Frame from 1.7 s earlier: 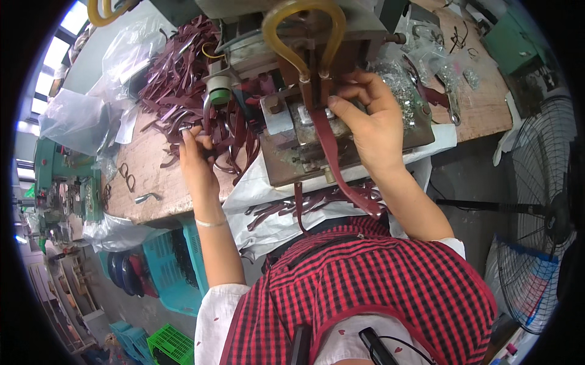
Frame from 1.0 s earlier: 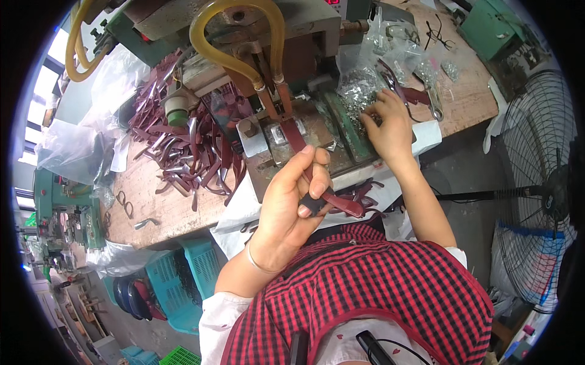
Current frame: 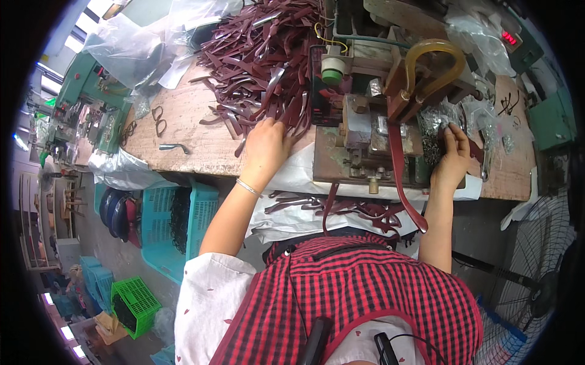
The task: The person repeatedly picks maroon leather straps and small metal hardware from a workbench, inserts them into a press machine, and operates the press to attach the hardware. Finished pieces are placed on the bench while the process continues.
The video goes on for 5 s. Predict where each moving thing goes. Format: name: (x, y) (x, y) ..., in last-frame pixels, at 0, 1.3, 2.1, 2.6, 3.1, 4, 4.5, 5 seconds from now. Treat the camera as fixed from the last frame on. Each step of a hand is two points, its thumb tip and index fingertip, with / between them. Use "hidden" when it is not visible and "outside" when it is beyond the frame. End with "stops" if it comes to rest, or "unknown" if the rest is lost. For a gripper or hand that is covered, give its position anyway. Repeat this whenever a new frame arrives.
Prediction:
maroon strap piece: hidden (261, 101) (396, 181) (399, 176) (399, 176) (399, 176) hidden hidden
maroon strap piece: hidden hidden hidden hidden (250, 73) (275, 109) (393, 175) (400, 179)
left hand: (290, 139)/(280, 133) (269, 105)/(276, 105) (400, 180)/(402, 174) (271, 124)/(273, 116) (248, 83)/(244, 77) (267, 106)/(275, 111) (389, 177)/(394, 166) (395, 184)/(403, 178)
right hand: (448, 130)/(452, 124) (400, 120)/(411, 104) (443, 151)/(449, 138) (438, 143)/(444, 141) (443, 132)/(444, 127) (401, 123)/(414, 104) (420, 139)/(432, 115) (438, 157)/(445, 154)

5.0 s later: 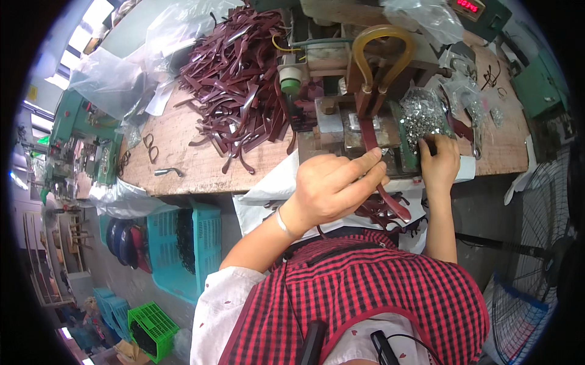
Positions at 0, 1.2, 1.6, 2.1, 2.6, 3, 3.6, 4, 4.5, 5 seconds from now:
maroon strap piece: hidden hidden (238, 123) (349, 157) (378, 173) (375, 169) (375, 169) (375, 169) (375, 169) hidden
maroon strap piece: hidden hidden hidden hidden hidden hidden (252, 122) (239, 107) (211, 129) (359, 172)
left hand: (377, 178)/(381, 172) (227, 106)/(224, 96) (245, 121)/(250, 123) (350, 168)/(341, 160) (385, 173)/(385, 166) (251, 156)/(238, 158) (249, 125)/(248, 124) (251, 109)/(246, 108) (215, 123)/(225, 117) (376, 176)/(379, 170)
right hand: (424, 142)/(430, 138) (450, 168)/(452, 163) (370, 113)/(379, 94) (373, 135)/(386, 96) (424, 129)/(427, 121) (432, 122)/(431, 116) (423, 121)/(426, 115) (420, 136)/(422, 124) (366, 109)/(372, 83) (420, 134)/(424, 126)

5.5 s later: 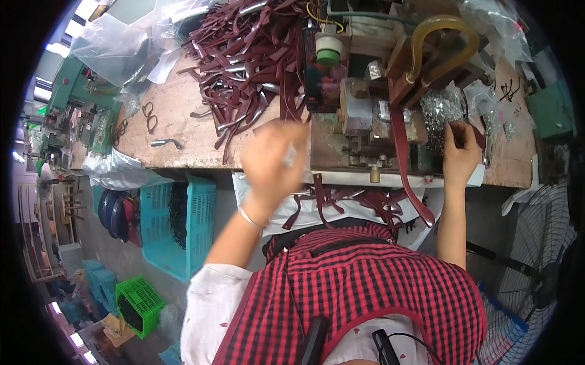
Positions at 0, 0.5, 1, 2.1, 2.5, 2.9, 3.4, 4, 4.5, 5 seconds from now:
maroon strap piece: hidden (231, 65) (215, 91) (399, 167) (403, 167) (403, 167) (403, 167) (403, 167) hidden hidden
maroon strap piece: hidden hidden hidden hidden hidden hidden (231, 90) (257, 87) (392, 174) (401, 169)
left hand: (302, 137)/(306, 129) (234, 77)/(234, 68) (221, 85)/(229, 81) (400, 168)/(403, 163) (371, 173)/(380, 167) (264, 120)/(261, 121) (234, 95)/(230, 93) (264, 90)/(263, 88) (376, 164)/(388, 157) (401, 164)/(406, 155)
right hand: (447, 128)/(450, 127) (443, 119)/(444, 112) (465, 160)/(466, 153) (434, 129)/(440, 122) (450, 126)/(450, 118) (447, 126)/(448, 119) (456, 136)/(456, 130) (408, 104)/(416, 89) (412, 125)/(418, 92) (440, 126)/(445, 122)

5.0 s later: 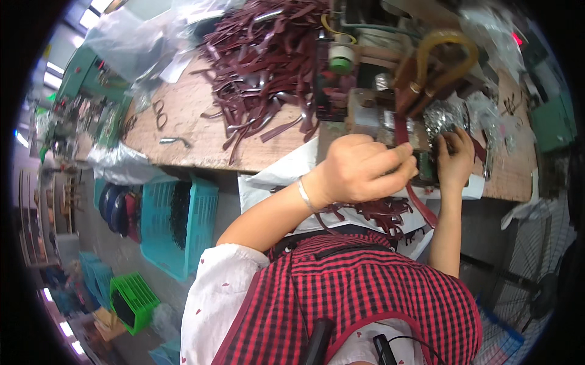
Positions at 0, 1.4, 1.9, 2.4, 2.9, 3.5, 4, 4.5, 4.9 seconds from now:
maroon strap piece: hidden (266, 88) (276, 82) (404, 171) (405, 170) (405, 170) (405, 170) (405, 170) hidden
maroon strap piece: hidden hidden hidden hidden hidden hidden (270, 112) (263, 108) (359, 175)
left hand: (406, 172)/(410, 163) (269, 87)/(275, 93) (255, 78)/(258, 62) (399, 170)/(404, 167) (346, 155)/(337, 135) (232, 93)/(223, 90) (277, 97)/(285, 98) (277, 97)/(278, 98) (387, 170)/(397, 164)
right hand: (443, 139)/(448, 135) (444, 136)/(447, 120) (403, 114)/(408, 87) (437, 146)/(442, 141) (463, 145)/(462, 140) (449, 128)/(451, 121) (455, 157)/(457, 148) (403, 115)/(413, 96) (429, 132)/(436, 104)

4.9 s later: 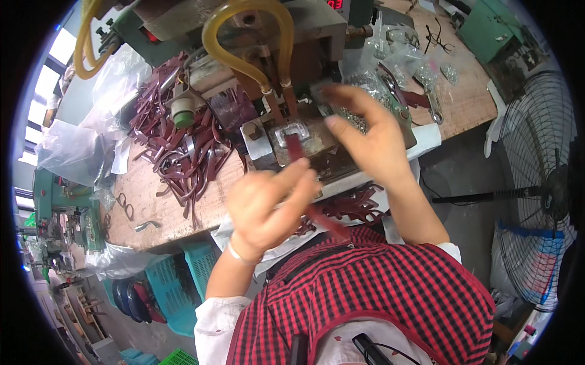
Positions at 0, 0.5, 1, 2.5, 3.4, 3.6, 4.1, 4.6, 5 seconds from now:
maroon strap piece: (303, 187) (327, 175) (326, 169) hidden hidden hidden hidden hidden hidden
maroon strap piece: hidden hidden hidden (253, 164) (314, 180) (314, 180) (314, 180) (314, 180) hidden
maroon strap piece: hidden hidden hidden hidden hidden hidden hidden (198, 157) (178, 178)
left hand: (305, 182)/(305, 175) (322, 178)/(322, 169) (212, 157)/(203, 157) (247, 187)/(246, 183) (241, 201)/(241, 194) (191, 188)/(190, 184) (198, 147)/(192, 144) (206, 157)/(202, 149) (187, 176)/(189, 167)
right hand: (337, 121)/(334, 90) (376, 130)/(381, 121) (364, 111)/(366, 107) (309, 134)/(308, 97) (378, 107)/(386, 99) (367, 113)/(374, 111) (380, 113)/(384, 112) (309, 120)/(309, 104) (302, 131)/(304, 95)

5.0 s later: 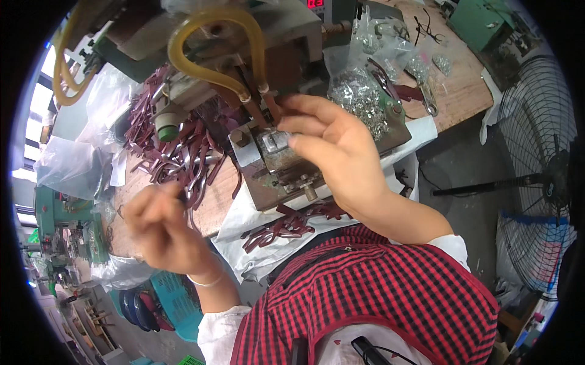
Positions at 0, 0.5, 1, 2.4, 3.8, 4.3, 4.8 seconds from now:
maroon strap piece: (169, 193) (300, 184) (302, 184) (302, 184) hidden hidden hidden
maroon strap piece: hidden hidden hidden (184, 174) (301, 186) stops
left hand: (177, 191)/(178, 181) (315, 183)/(308, 178) (241, 208)/(236, 199) (191, 173)/(195, 171) (177, 188)/(173, 185) (167, 199)/(158, 192) (202, 183)/(197, 182)
right hand: (286, 136)/(286, 99) (365, 113)/(369, 104) (385, 102)/(381, 96) (286, 127)/(290, 100) (359, 89)/(354, 82) (410, 131)/(410, 122) (297, 122)/(297, 103)

